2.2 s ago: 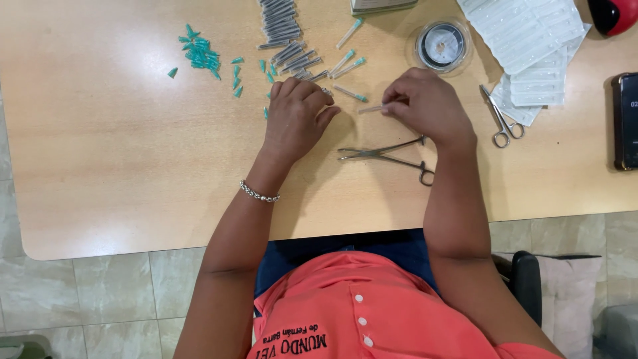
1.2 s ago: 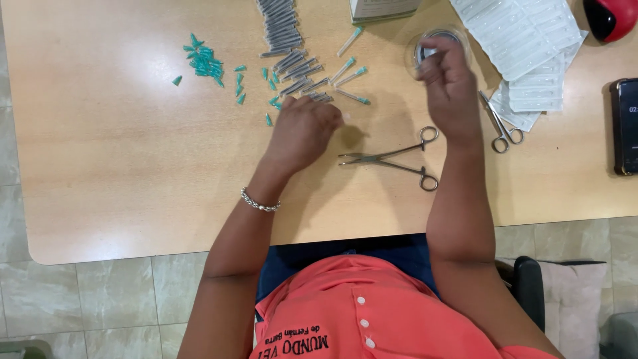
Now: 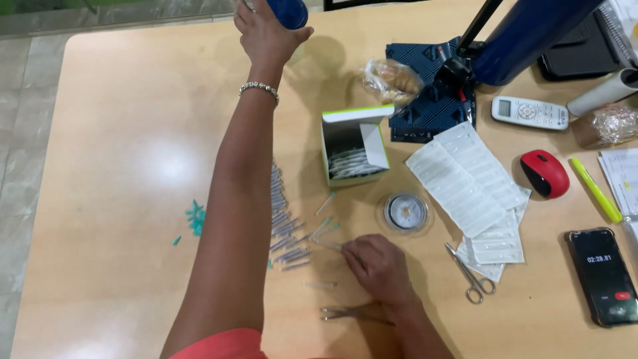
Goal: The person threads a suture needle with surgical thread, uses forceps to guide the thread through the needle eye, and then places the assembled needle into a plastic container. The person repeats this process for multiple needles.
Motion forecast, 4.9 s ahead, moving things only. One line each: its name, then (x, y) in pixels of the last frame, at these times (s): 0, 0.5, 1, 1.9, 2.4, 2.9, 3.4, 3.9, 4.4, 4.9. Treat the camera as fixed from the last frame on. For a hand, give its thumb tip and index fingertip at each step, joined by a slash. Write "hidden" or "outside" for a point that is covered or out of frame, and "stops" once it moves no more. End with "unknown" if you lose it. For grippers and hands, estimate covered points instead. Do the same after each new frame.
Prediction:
clear plastic container: (271, 14) (241, 70) (286, 353) (265, 358) outside outside outside (264, 349) (274, 315) (183, 212)
dark blue round lid: (288, 10) (242, 48) (285, 329) (290, 349) outside outside outside outside outside (378, 247)
left hand: (311, 31)/outside (266, 72)/(229, 25) outside/(250, 301) outside/(270, 317) outside/(265, 347) outside/(273, 337) outside/(275, 341) outside/(271, 317) (295, 345)/(237, 297) (221, 226)/(159, 210)
right hand: (345, 249)/(349, 249) (347, 253)/(347, 251) outside/(293, 310) outside/(266, 343) outside outside/(266, 357) outside outside (241, 358)/outside (345, 273)/(379, 276)

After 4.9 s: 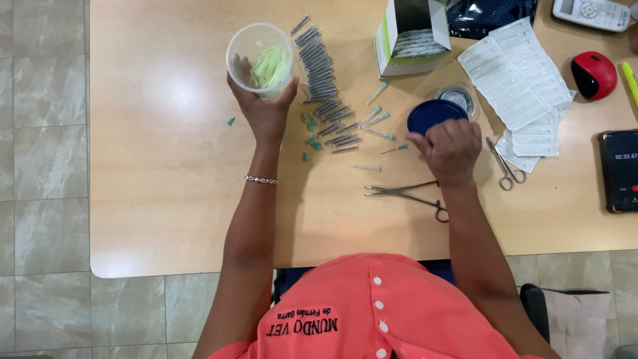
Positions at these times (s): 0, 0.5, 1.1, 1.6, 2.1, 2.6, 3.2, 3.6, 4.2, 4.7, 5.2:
bunch of capped threaded needles: (316, 64) (316, 64) (312, 60) (314, 61) (313, 66) (316, 71) (289, 1) (243, 23) (267, 56) stops
bunch of capped threaded needles: (327, 107) (327, 107) (327, 107) (327, 107) (327, 107) (327, 107) (327, 107) (327, 107) (327, 107) (322, 86) (319, 86)
left hand: (296, 80)/(237, 57) (294, 77)/(242, 50) (293, 73)/(237, 52) (289, 69)/(226, 55) (291, 70)/(226, 54) (291, 70)/(228, 55) (291, 70)/(229, 52) (289, 68)/(233, 48) (291, 72)/(232, 51) stops
right hand: (406, 137)/(436, 144) (332, 83)/(331, 63) (289, 57)/(283, 21) (293, 86)/(293, 42) (292, 70)/(311, 60) (302, 63)/(319, 68) outside/(277, 16) (220, 27)/(236, 22) (300, 14)/(308, 5) (301, 106)/(308, 54) (307, 89)/(312, 73)

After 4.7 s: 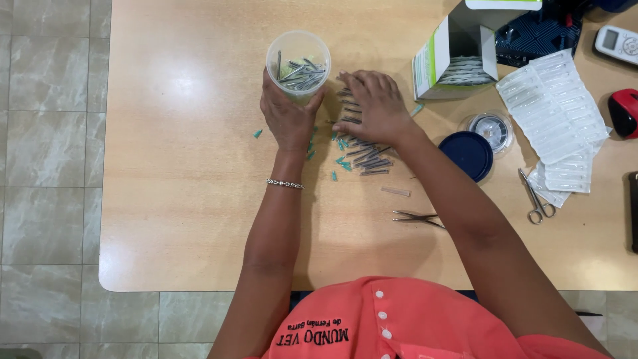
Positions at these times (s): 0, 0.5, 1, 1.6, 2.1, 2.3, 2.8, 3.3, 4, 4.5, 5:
clear plastic container: (298, 65) (299, 66) (299, 67) (301, 66) (306, 79) (309, 73) (305, 65) stops
bunch of capped threaded needles: (351, 104) (347, 103) (353, 109) (387, 76) (317, 67) (313, 79) hidden hidden hidden hidden hidden
bunch of capped threaded needles: (370, 157) (370, 157) (370, 157) (370, 157) (370, 157) (370, 157) (370, 157) (358, 154) (346, 147) (339, 147) (383, 70)
left hand: (325, 91)/(266, 67) (326, 91)/(266, 69) (326, 93)/(266, 70) (329, 93)/(268, 70) (335, 92)/(288, 61) (337, 95)/(281, 65) (333, 93)/(274, 69) stops
right hand: (333, 128)/(344, 73) (338, 108)/(344, 92) (340, 105)/(354, 103) (354, 68)/(368, 87) (297, 54)/(302, 55) (306, 45)/(307, 40) (344, 104)/(344, 83) (348, 189)/(345, 121) (341, 163)/(352, 135) (340, 152)/(354, 144) (398, 39)/(380, 62)

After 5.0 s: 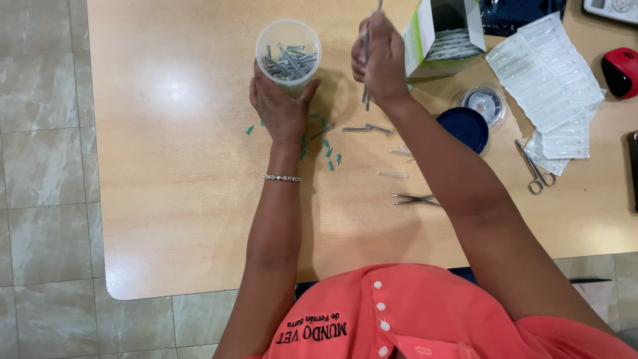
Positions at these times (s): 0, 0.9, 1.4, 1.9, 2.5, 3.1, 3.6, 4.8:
clear plastic container: (288, 55) (283, 57) (291, 68) (288, 54) (280, 51) (289, 52) (296, 54) (303, 58)
bunch of capped threaded needles: (368, 52) (290, 19) (291, 62) hidden hidden hidden hidden hidden
few capped threaded needles: (365, 129) (365, 129) (365, 129) (365, 129) (365, 132) (340, 153) (330, 138) (353, 106)
left hand: (321, 81)/(255, 61) (318, 79)/(258, 59) (321, 82)/(265, 58) (316, 78)/(255, 59) (311, 76)/(247, 60) (318, 77)/(256, 58) (323, 83)/(263, 58) (321, 80)/(268, 54)
right hand: (378, 16)/(363, 42) (282, 20)/(279, 31) (258, 34)/(259, 30) (336, 4)/(326, 9) (379, 139)/(378, 120) (350, 149)/(349, 147) (333, 135)/(331, 132) (362, 117)/(359, 109)

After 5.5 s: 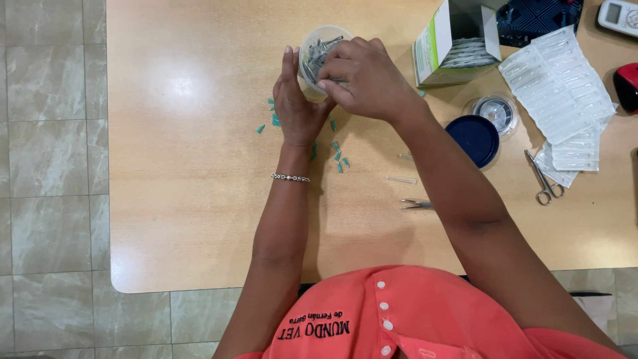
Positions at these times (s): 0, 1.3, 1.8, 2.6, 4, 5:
clear plastic container: (321, 62) (326, 61) (324, 61) (345, 48) (416, 93) (416, 93)
dark blue round lid: (472, 141) (472, 141) (472, 141) (472, 141) (478, 147) (341, 53)
left hand: (340, 85)/(287, 53) (348, 94)/(290, 54) (347, 93)/(295, 56) (308, 89)/(273, 54) (410, 170)/(413, 147) (324, 85)/(353, 45)
right hand: (324, 84)/(324, 84) (337, 50)/(325, 44) (330, 64)/(325, 52) (327, 55)/(321, 17) (457, 172)/(484, 122) (453, 171)/(484, 140)

